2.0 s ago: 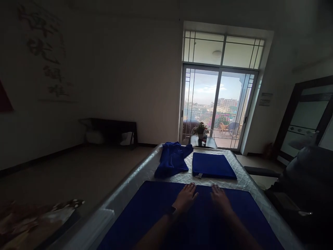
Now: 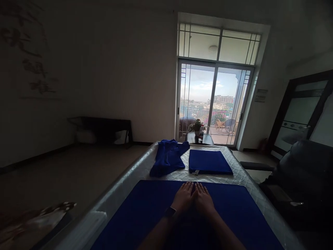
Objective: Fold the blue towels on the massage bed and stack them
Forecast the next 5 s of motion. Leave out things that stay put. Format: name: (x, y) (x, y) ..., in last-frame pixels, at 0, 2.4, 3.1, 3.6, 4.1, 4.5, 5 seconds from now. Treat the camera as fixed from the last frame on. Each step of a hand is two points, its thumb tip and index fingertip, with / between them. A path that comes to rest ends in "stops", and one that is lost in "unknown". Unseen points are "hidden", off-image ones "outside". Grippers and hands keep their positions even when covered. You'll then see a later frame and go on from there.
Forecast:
right hand: (195, 195)/(194, 185) (243, 207)/(238, 201) (207, 217)/(207, 204) (231, 233)/(230, 218) (252, 232)/(249, 222) (190, 219)/(192, 205) (250, 225)/(249, 212)

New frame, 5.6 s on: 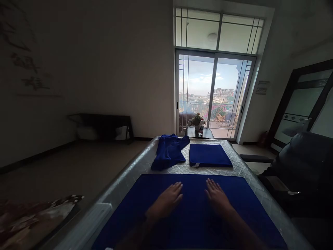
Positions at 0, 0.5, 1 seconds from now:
left hand: (182, 195)/(183, 186) (196, 186)/(193, 178) (152, 180)/(149, 174)
right hand: (206, 191)/(206, 182) (196, 186)/(196, 178) (238, 185)/(238, 179)

